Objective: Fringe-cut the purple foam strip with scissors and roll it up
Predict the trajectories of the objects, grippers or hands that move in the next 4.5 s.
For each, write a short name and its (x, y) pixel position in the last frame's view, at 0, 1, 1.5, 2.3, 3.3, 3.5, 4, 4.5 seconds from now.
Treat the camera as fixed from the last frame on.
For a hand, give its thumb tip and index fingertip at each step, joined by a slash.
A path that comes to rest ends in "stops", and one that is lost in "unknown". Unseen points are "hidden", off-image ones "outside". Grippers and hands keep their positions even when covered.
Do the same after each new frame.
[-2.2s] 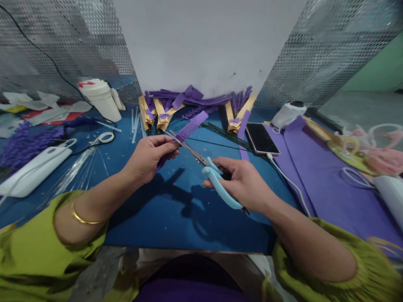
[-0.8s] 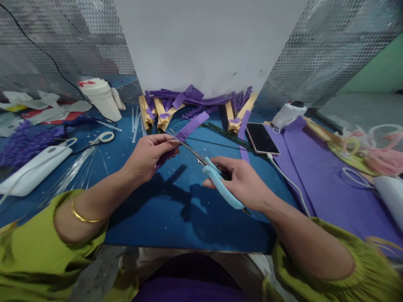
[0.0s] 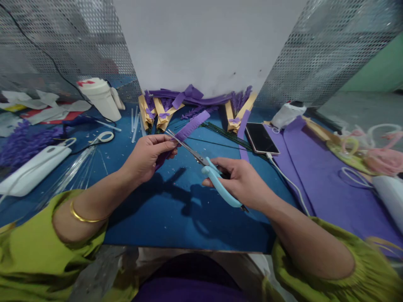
right hand: (202, 183)/(204, 176) (204, 182)/(208, 179) (202, 183)/(204, 175) (203, 183)/(209, 180) (202, 183)/(205, 176) (202, 182)/(206, 177) (202, 183)/(209, 180) (203, 183)/(214, 183)

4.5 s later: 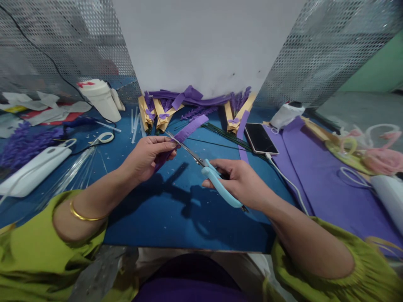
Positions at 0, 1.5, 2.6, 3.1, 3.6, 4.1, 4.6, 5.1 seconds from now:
right hand: (202, 183)/(213, 183) (202, 183)/(209, 181) (203, 182)/(206, 176) (201, 183)/(205, 178) (201, 184)/(206, 180) (202, 183)/(207, 180) (203, 181)/(206, 177) (203, 181)/(207, 176)

